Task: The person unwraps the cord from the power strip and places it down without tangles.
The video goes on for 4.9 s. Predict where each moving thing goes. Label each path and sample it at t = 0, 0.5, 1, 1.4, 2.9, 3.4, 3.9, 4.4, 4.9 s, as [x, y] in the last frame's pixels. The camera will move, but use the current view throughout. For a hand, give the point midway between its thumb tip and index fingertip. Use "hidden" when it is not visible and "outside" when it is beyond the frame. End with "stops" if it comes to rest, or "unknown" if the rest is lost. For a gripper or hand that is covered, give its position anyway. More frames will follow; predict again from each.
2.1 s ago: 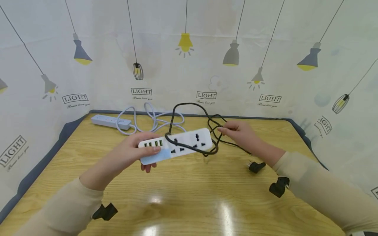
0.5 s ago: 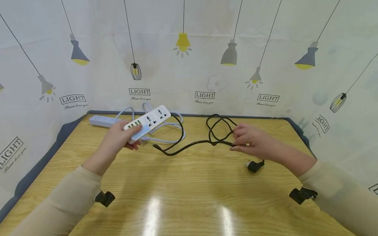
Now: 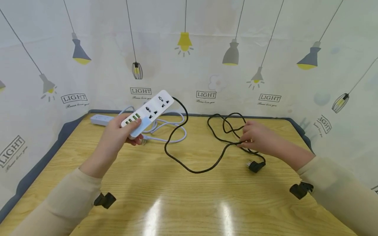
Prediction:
white power strip with black cord: [148, 113] [153, 113] [162, 119] [184, 132] [177, 130] [178, 134] [185, 142] [197, 154] [203, 159]
left hand: [145, 119] [148, 119] [156, 125] [175, 135] [171, 134] [170, 139] [184, 151] [204, 161] [210, 166]
right hand: [237, 145] [254, 134] [259, 128] [257, 125] [198, 163] [204, 167] [216, 156] [217, 156] [221, 158]

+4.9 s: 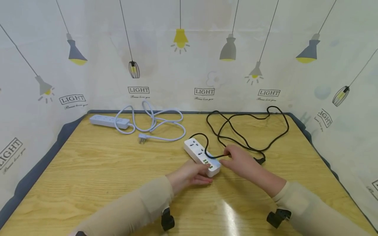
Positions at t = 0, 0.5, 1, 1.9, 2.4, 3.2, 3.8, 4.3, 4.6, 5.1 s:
white power strip with black cord: [202, 157] [201, 155] [203, 155] [219, 159] [219, 155] [220, 149] [222, 149] [225, 151] stops
left hand: [209, 164] [206, 162] [209, 165] [204, 152] [205, 150] [206, 144] [208, 142] [201, 139] [195, 137] [182, 140]
right hand: [220, 155] [220, 160] [214, 165] [231, 163] [231, 154] [229, 138] [237, 130] [246, 135] [250, 139] [247, 143]

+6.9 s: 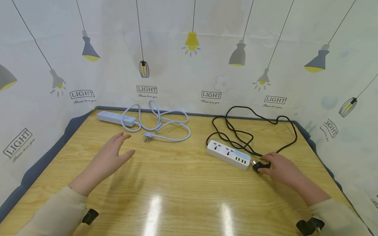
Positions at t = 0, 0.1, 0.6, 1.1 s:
right hand: [256, 163] [256, 162] [256, 160] [257, 151]

